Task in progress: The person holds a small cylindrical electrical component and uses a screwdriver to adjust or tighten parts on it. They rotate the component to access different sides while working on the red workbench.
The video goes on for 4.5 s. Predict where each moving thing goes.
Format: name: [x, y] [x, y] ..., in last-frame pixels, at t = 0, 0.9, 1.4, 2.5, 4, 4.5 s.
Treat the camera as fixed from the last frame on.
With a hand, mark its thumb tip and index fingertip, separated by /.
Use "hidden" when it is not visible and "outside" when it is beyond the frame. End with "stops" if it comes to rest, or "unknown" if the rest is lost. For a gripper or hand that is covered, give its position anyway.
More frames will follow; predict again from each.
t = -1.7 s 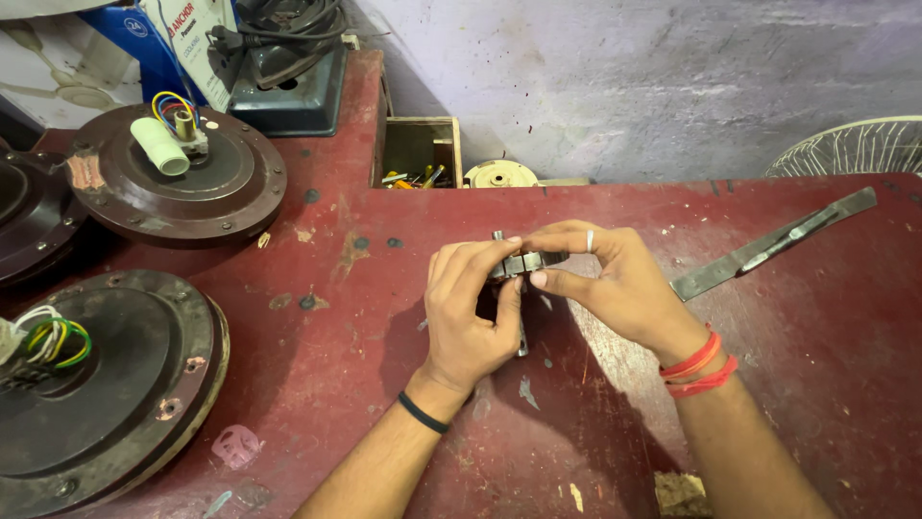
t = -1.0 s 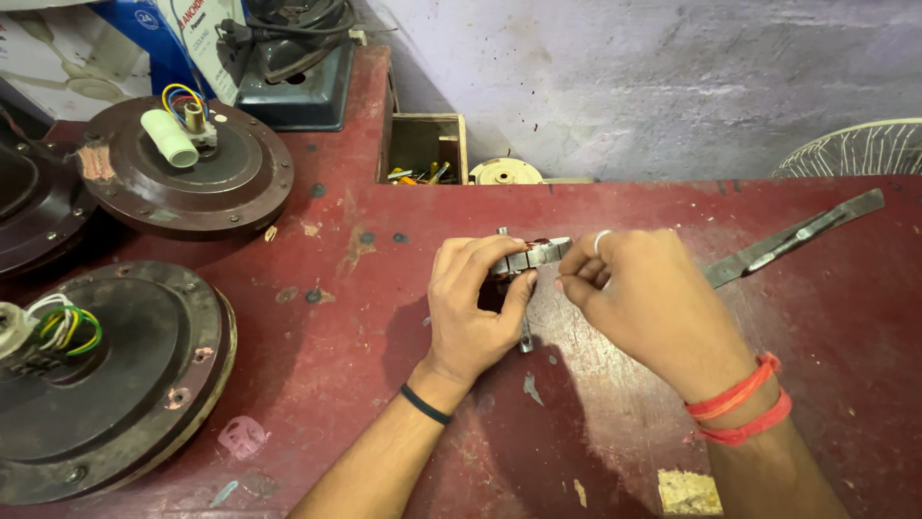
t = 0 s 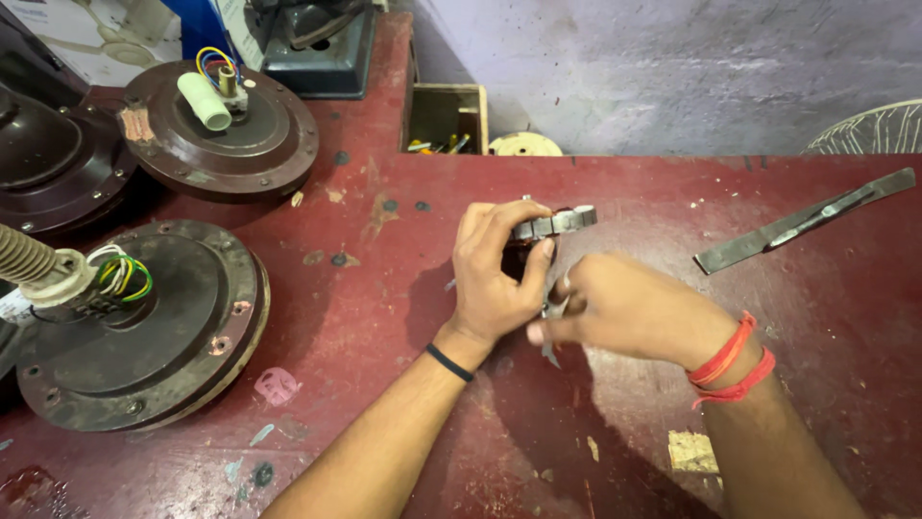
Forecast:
thin copper wire: hidden [591, 405] [572, 377] [582, 394] hidden [587, 385]
left hand: [547, 240]/[543, 212] [540, 256]/[539, 214] [541, 247]/[542, 222] [535, 261]/[537, 214] [543, 245]/[543, 214] [544, 244]/[545, 215]
right hand: [550, 339]/[588, 334] [567, 240]/[560, 227] [558, 207]/[559, 208] [559, 224]/[565, 212] [574, 258]/[579, 266] [573, 269]/[586, 282]

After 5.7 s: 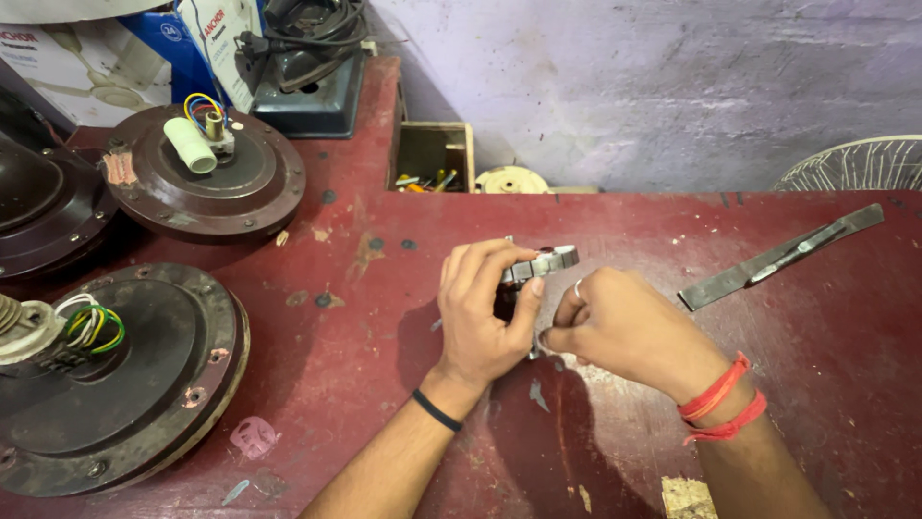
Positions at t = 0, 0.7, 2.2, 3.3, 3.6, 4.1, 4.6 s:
thin copper wire: hidden [563, 425] [560, 411] [575, 421] [579, 423] [583, 423] [587, 423]
left hand: [538, 282]/[529, 258] [521, 285]/[523, 259] [520, 308]/[523, 244] [529, 290]/[529, 254] stops
right hand: [553, 340]/[572, 345] [551, 314]/[557, 322] [539, 260]/[533, 248] [545, 290]/[557, 293] [561, 279]/[566, 280] [563, 309]/[569, 317] [565, 334]/[568, 345]

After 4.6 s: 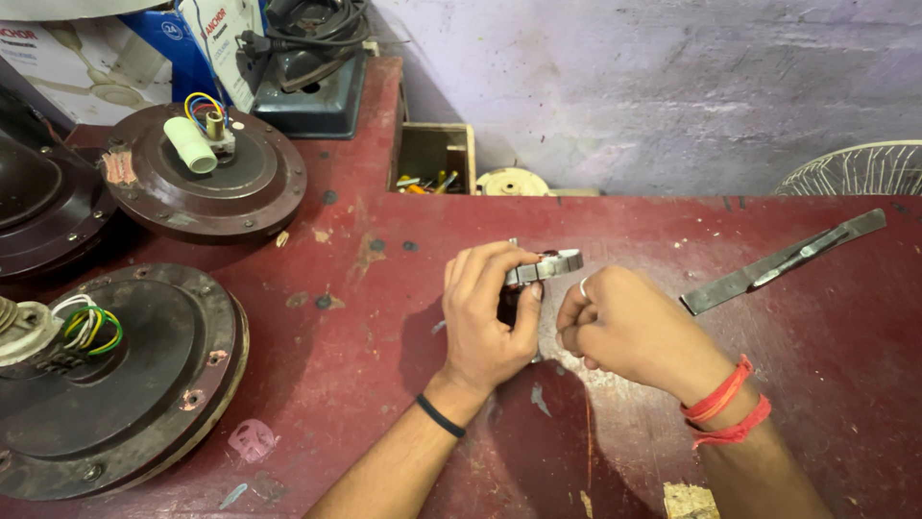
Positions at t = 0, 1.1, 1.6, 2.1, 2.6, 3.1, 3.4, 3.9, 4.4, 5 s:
thin copper wire: [589, 425] [572, 407] [569, 414] [584, 427] [571, 439] hidden hidden hidden hidden hidden
left hand: [534, 289]/[532, 262] [534, 285]/[530, 247] [528, 286]/[523, 260] [546, 284]/[530, 255] [547, 284]/[537, 258] [543, 295]/[538, 258] [531, 297]/[537, 259] [525, 300]/[528, 257] [562, 310]/[526, 261] [533, 282]/[528, 262]
right hand: [567, 335]/[570, 347] [551, 285]/[543, 250] [552, 289]/[541, 255] [567, 299]/[598, 268] [575, 343]/[564, 345] [575, 398]/[565, 396] [581, 359]/[570, 353] [552, 278]/[545, 275] [521, 362]/[517, 338] [627, 458]/[587, 414]

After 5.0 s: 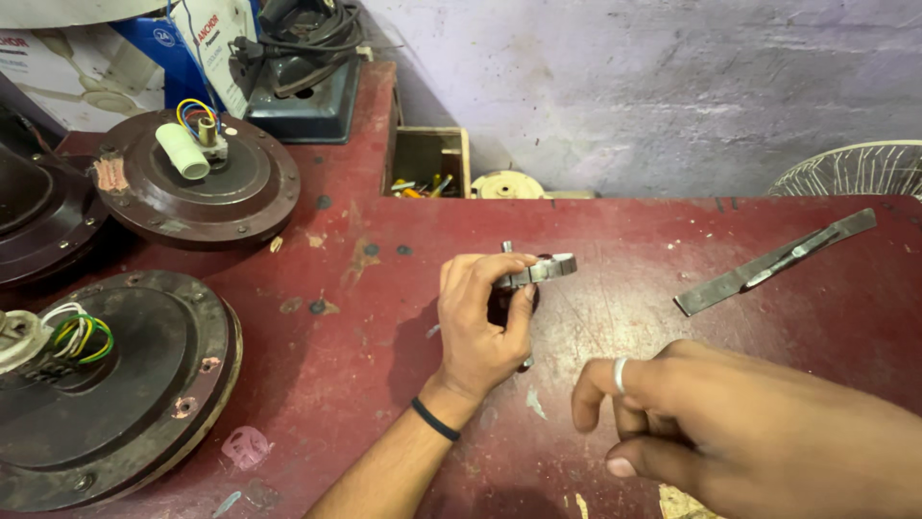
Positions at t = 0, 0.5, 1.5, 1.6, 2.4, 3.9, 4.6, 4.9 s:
left hand: [525, 287]/[519, 268] [526, 288]/[522, 269] [531, 289]/[529, 269] [531, 290]/[527, 270] [541, 298]/[524, 267] [526, 290]/[521, 261] stops
right hand: [619, 464]/[580, 419] [614, 350]/[597, 273] [592, 407]/[610, 389] [589, 355]/[615, 343] [559, 360]/[548, 353] [557, 297]/[566, 288] [564, 305]/[571, 310] [565, 314]/[573, 321]

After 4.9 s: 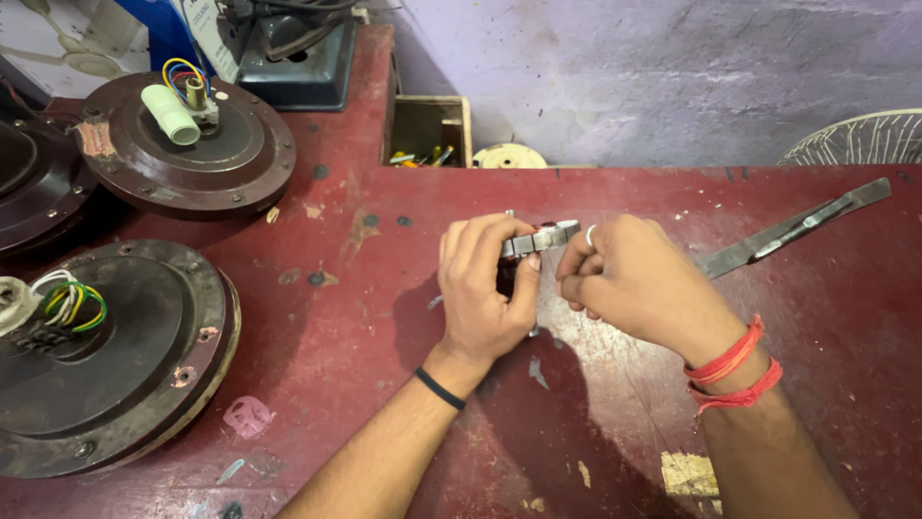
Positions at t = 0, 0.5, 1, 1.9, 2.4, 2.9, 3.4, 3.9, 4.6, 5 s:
left hand: [530, 258]/[525, 233] [530, 259]/[529, 232] [546, 265]/[527, 234] [536, 266]/[523, 237] [536, 267]/[523, 236] [530, 263]/[523, 234] [515, 272]/[527, 235] [520, 292]/[540, 278] [542, 297]/[556, 279] [541, 288]/[538, 258]
right hand: [567, 283]/[575, 290] [567, 295]/[570, 302] [559, 331]/[572, 337] [554, 369]/[553, 368] [550, 415]/[557, 412] [491, 403]/[530, 400] [525, 274]/[563, 314] [566, 354]/[560, 355] [584, 352]/[584, 353] [566, 241]/[565, 245]

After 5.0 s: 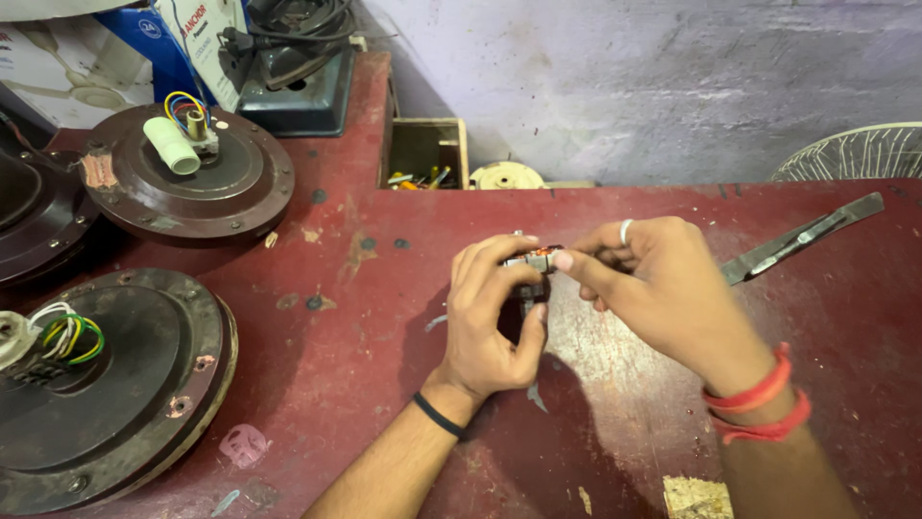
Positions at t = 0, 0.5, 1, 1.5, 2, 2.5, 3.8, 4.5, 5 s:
left hand: [539, 310]/[535, 279] [535, 305]/[539, 265] [530, 286]/[528, 254] [531, 287]/[527, 247] [540, 286]/[534, 251] [541, 288]/[533, 251] [538, 278]/[547, 244] [540, 290]/[536, 247] [529, 295]/[533, 243]
right hand: [563, 262]/[562, 265] [541, 244]/[538, 245] [560, 267]/[569, 260] [561, 271]/[563, 264] [573, 273]/[573, 270] [565, 307]/[579, 318] [577, 343]/[576, 348] [600, 376]/[587, 366] [555, 338]/[567, 295]

